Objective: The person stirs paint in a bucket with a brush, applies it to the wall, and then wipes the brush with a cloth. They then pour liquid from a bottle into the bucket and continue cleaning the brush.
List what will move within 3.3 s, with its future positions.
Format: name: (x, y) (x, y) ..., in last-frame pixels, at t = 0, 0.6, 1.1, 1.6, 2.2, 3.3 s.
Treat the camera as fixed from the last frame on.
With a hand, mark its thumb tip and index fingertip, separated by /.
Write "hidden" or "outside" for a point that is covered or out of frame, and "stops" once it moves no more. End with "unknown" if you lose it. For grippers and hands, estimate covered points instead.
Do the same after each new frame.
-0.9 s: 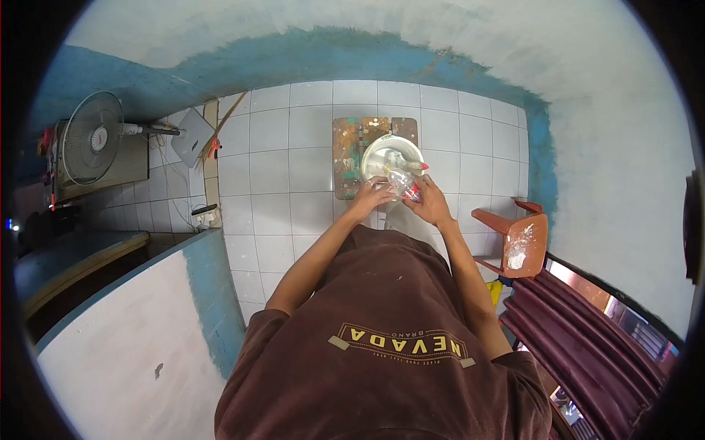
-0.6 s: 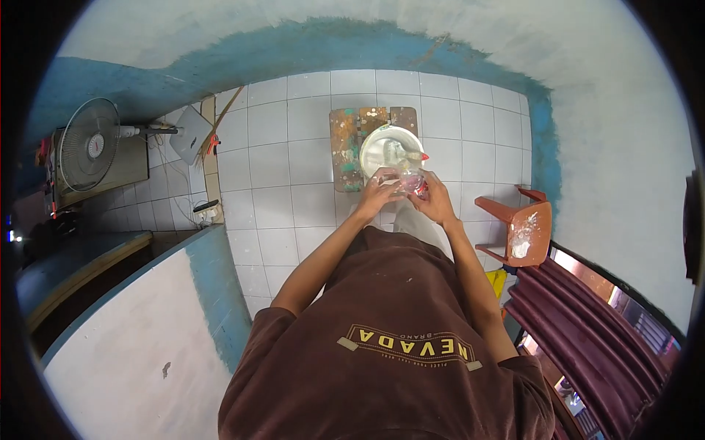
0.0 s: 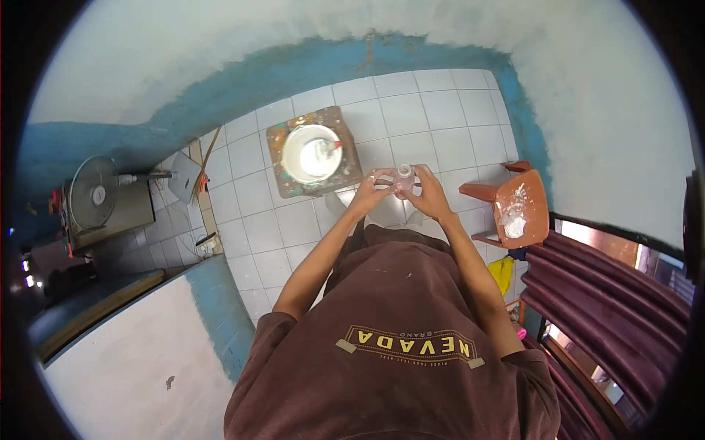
clear plastic bottle with red label: (403, 181) (467, 204) (505, 213) stops
left hand: (400, 188)/(396, 172) (475, 200)/(479, 196) (518, 203)/(520, 202) (525, 205)/(521, 204) (518, 214)/(514, 211) (363, 258)/(363, 249)
right hand: (401, 191)/(409, 169) (486, 212)/(495, 194) (527, 214)/(534, 204) (525, 212)/(529, 202) (528, 220)/(537, 210) (444, 214)/(440, 206)

